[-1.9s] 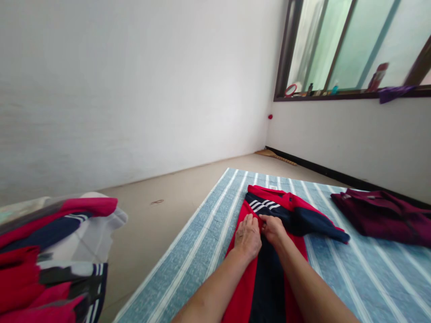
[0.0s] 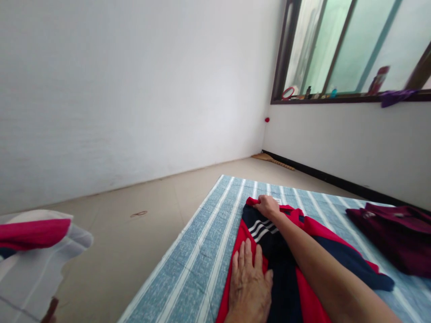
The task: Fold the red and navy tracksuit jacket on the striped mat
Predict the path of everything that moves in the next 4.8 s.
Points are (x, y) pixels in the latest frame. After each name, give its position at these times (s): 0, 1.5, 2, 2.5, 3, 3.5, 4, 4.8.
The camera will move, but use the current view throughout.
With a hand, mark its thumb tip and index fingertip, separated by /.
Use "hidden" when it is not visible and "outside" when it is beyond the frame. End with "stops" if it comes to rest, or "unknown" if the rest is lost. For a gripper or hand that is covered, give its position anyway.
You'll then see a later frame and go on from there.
red and navy tracksuit jacket: (283, 274) (279, 265) (287, 263) (282, 274) (284, 277) (285, 290) (287, 303) outside
left hand: (268, 272)/(259, 247) (250, 215)/(251, 208) (254, 209)/(255, 203) (260, 215)/(259, 204) (265, 219)/(261, 209) (268, 220)/(264, 215) (275, 234)/(270, 223) outside
right hand: (253, 203)/(257, 203) (307, 264)/(316, 273) (354, 236)/(343, 237) (355, 235)/(353, 233) (367, 239)/(352, 229) unknown

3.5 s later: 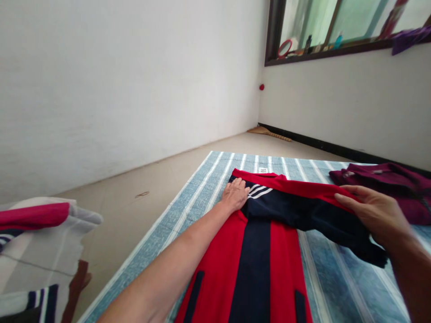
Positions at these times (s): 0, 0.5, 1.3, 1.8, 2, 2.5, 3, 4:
red and navy tracksuit jacket: (257, 242) (258, 252) (264, 273) (262, 267) (262, 265) (263, 268) (261, 264) (261, 272)
left hand: (248, 189)/(247, 185) (255, 200)/(251, 192) outside/(298, 300) outside/(295, 301) outside/(296, 302) unknown

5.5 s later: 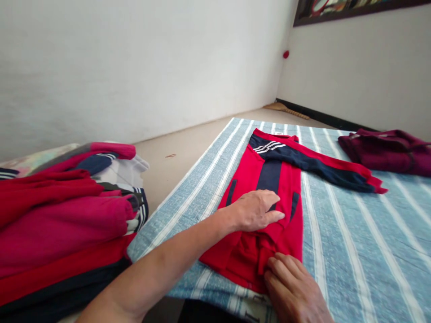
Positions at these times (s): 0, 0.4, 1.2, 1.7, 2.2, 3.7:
left hand: (283, 215)/(281, 207) (229, 258)/(237, 255) (208, 267)/(230, 251) (208, 258)/(220, 252) (205, 265)/(223, 247) (210, 264)/(227, 254)
right hand: (272, 284)/(263, 278) (274, 281)/(263, 278) (242, 286)/(230, 270) (237, 277)/(227, 265) (233, 277)/(222, 270) (226, 278)/(220, 279)

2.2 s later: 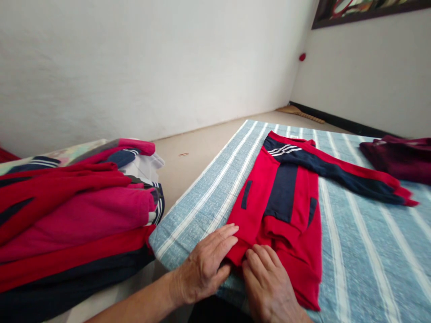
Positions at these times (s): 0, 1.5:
right hand: (251, 273)/(239, 265) (244, 273)/(237, 274)

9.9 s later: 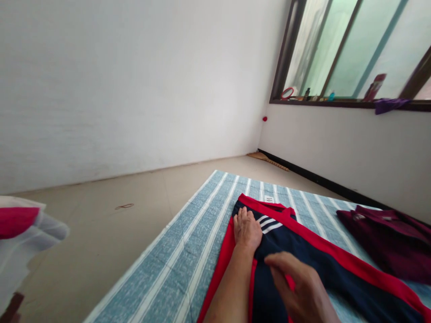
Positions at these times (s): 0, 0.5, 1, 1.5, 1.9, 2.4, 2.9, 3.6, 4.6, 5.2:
left hand: (255, 222)/(251, 213) (256, 222)/(250, 210) (257, 223)/(251, 213) (254, 219)/(250, 208) (257, 221)/(249, 211) (253, 217)/(250, 212) (255, 220)/(250, 211) (260, 220)/(249, 210) (262, 222)/(249, 207) (271, 227)/(260, 209)
right hand: (269, 251)/(260, 252) (244, 198)/(245, 197) (241, 198)/(244, 200) (242, 193)/(243, 198) (242, 196)/(244, 198) (256, 204)/(256, 205) (261, 208)/(263, 206) (271, 218)/(270, 214) (284, 239)/(282, 233) (285, 236)/(283, 232)

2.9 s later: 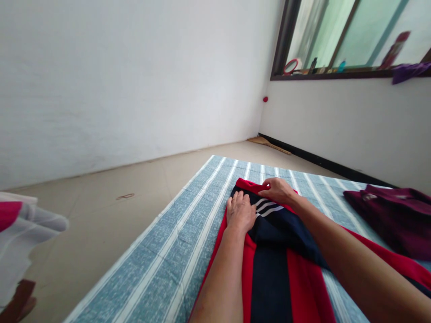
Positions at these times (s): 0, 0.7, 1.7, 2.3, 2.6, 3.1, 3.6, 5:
left hand: (254, 205)/(248, 196) (259, 205)/(248, 194) (261, 206)/(247, 192) (271, 211)/(259, 194) (268, 211)/(257, 193) (257, 201)/(253, 192) (251, 195)/(250, 188) (254, 191)/(251, 183)
right hand: (260, 192)/(263, 190) (270, 202)/(270, 197) (284, 223)/(282, 217) (286, 220)/(284, 216) (274, 225)/(271, 213) (253, 251)/(255, 236) (230, 302)/(242, 271) (235, 302)/(246, 271)

